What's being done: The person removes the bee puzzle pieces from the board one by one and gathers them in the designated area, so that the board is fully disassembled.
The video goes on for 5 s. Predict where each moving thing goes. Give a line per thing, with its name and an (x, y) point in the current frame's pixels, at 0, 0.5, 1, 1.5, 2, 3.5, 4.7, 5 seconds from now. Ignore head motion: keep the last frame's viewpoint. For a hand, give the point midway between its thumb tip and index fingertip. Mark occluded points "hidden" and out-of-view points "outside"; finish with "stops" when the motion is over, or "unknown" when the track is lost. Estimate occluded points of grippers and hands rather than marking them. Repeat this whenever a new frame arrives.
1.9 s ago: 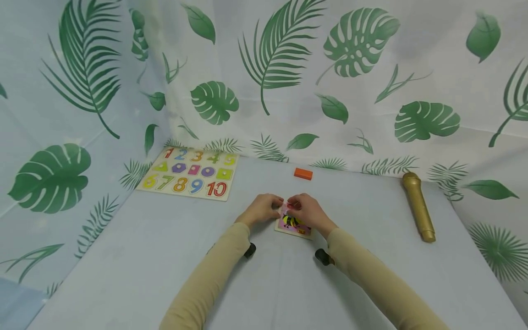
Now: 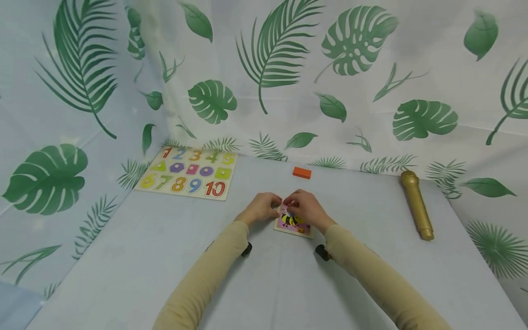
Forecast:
pink puzzle piece with red flower: (285, 205) (286, 206) (308, 196) (333, 194) stops
right hand: (294, 206) (296, 206) (319, 195) (344, 193) (341, 196) (301, 208) stops

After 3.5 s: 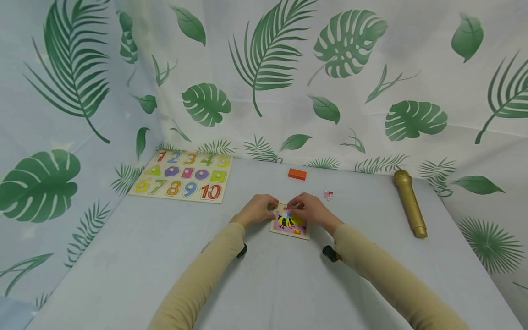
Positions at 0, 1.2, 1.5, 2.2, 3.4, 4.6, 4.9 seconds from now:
pink puzzle piece with wing tip: (291, 210) (290, 209) (290, 209) (290, 210) (342, 194) stops
right hand: (297, 209) (294, 211) (295, 211) (296, 211) (351, 193) (350, 198) (351, 198)

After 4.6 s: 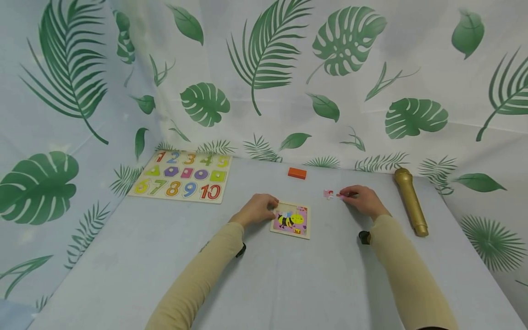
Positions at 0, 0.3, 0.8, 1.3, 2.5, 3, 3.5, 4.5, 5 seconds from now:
right hand: (350, 197) (351, 197) (348, 192) (309, 210) (307, 214) (305, 214) (306, 213) (306, 213) (318, 207)

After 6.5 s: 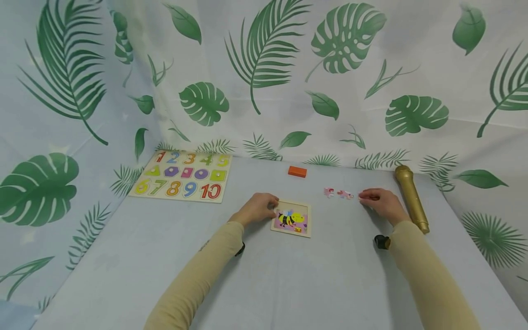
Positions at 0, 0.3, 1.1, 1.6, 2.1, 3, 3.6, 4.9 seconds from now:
right hand: (367, 198) (368, 198) (359, 193) (299, 211) (289, 215) stops

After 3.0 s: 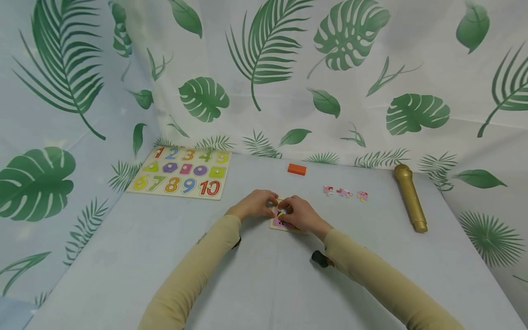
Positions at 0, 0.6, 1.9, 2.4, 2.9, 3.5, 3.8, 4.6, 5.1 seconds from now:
puzzle piece with bee tail: (280, 213) (281, 211) (281, 211) (296, 203) (330, 197) stops
right hand: (288, 213) (288, 212) (288, 211) (306, 201) (335, 197) stops

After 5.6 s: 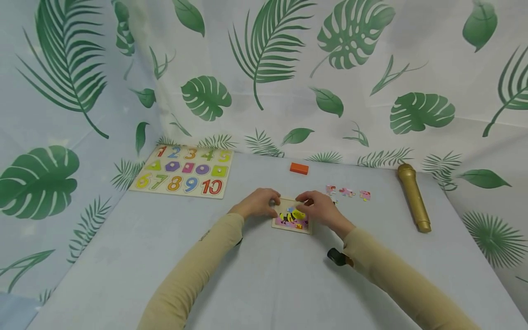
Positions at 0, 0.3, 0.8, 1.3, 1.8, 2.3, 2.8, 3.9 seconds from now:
right hand: (306, 203) (299, 211) (299, 213) (299, 213) (299, 213) (298, 213) (298, 214) (303, 209)

